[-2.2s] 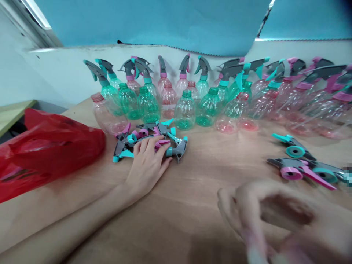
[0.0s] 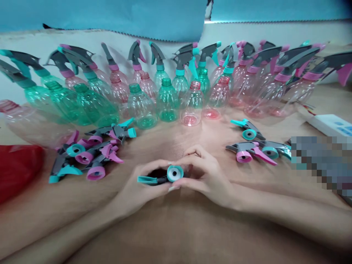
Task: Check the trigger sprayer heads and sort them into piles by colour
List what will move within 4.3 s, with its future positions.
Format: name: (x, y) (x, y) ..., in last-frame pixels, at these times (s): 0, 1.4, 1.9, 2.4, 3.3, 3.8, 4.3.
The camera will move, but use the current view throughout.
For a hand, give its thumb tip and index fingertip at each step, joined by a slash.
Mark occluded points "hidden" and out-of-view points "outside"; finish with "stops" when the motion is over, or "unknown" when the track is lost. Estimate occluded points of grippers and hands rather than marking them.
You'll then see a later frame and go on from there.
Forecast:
teal and grey sprayer head: (165, 175) (159, 178) (161, 181) stops
left hand: (175, 185)/(177, 173) (169, 179)/(171, 167) (171, 183)/(173, 172) (170, 180)/(173, 169) (172, 185)/(174, 172) (171, 184)/(173, 171) (173, 185)/(174, 173)
right hand: (175, 187)/(174, 169) (177, 180)/(175, 172) (177, 186)/(175, 179) (183, 180)/(181, 183) (184, 185)/(189, 193) (174, 185)/(178, 183) (179, 180)/(182, 181)

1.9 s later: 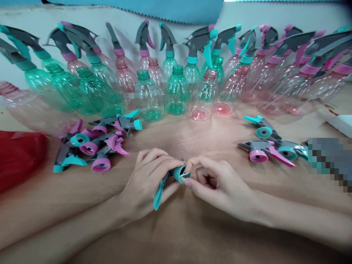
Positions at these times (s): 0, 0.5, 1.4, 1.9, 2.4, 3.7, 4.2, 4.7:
right hand: (188, 183)/(186, 175) (196, 177)/(193, 180) (196, 183)/(200, 190) (186, 182)/(189, 180) (191, 177)/(194, 177) (194, 178)/(185, 181) (192, 175)/(184, 177) (185, 180)/(187, 177)

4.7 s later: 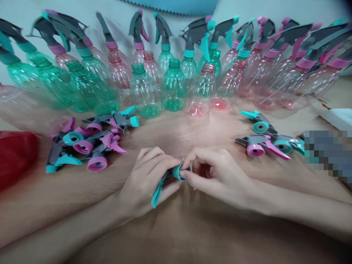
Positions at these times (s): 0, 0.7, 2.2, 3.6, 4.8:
teal and grey sprayer head: (169, 175) (169, 175) (250, 131) (254, 134) (254, 134)
pink and grey sprayer head: (102, 155) (102, 155) (102, 155) (95, 161) (198, 165)
left hand: (180, 175)/(182, 167) (181, 176)/(184, 167) (221, 164)/(222, 155) (103, 175)/(99, 159) (209, 171)/(206, 161)
right hand: (184, 176)/(186, 173) (191, 179)/(194, 181) (272, 145)/(265, 143) (103, 163)/(108, 143) (220, 174)/(217, 153)

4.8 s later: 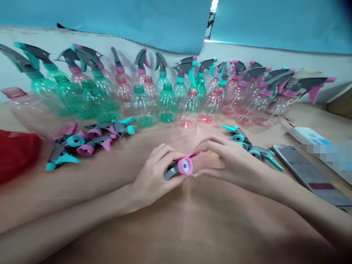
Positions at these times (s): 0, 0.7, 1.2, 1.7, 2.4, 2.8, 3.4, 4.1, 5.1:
pink and grey sprayer head: (180, 166) (171, 155) (175, 156) (178, 165) (180, 168) (181, 164) (182, 164) (180, 162) (178, 157)
left hand: (189, 171)/(187, 163) (178, 164)/(176, 157) (180, 166)/(179, 160) (185, 174)/(183, 164) (187, 181)/(187, 166) (182, 173)/(182, 166) (180, 170)/(181, 171) (183, 170)/(181, 167) (180, 163)/(176, 163)
right hand: (197, 175)/(197, 158) (185, 167)/(171, 161) (186, 160)/(177, 165) (188, 173)/(190, 175) (187, 181)/(196, 182) (182, 177)/(189, 166) (190, 179)/(187, 171) (188, 174)/(194, 182) (192, 173)/(201, 184)

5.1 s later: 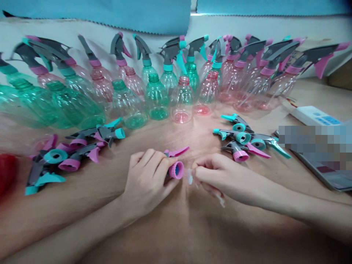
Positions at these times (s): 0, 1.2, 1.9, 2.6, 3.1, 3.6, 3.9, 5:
pink and grey sprayer head: (174, 166) (176, 176) (179, 179) (179, 174) (176, 171) (182, 174) (179, 177) (182, 168)
left hand: (178, 168)/(174, 167) (184, 180)/(182, 169) (189, 185)/(182, 170) (186, 181)/(182, 168) (182, 173)/(181, 166) (183, 178)/(184, 169) (184, 178)/(181, 176) (185, 177)/(183, 161)
right hand: (193, 179)/(205, 192) (193, 173)/(198, 176) (191, 182)/(186, 182) (188, 174)/(187, 179) (186, 173)/(182, 174) (190, 172)/(189, 180) (183, 183)/(184, 186) (193, 171)/(187, 168)

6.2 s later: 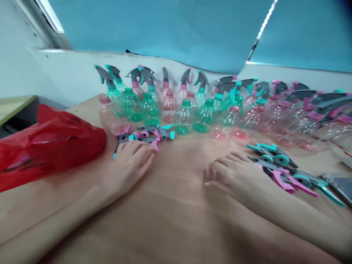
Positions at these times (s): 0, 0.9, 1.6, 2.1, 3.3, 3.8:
pink and grey sprayer head: (144, 144) (171, 174) (211, 179) (214, 175) (218, 176) (220, 181)
left hand: (153, 156)/(155, 153) (172, 171)/(169, 156) (215, 197)/(220, 178) (214, 184)/(220, 170) (214, 186)/(220, 178) (212, 185)/(213, 188)
right hand: (210, 179)/(214, 177) (173, 193)/(170, 164) (236, 200)/(229, 209) (228, 183)/(223, 176) (220, 190)/(228, 192) (226, 190)/(223, 192)

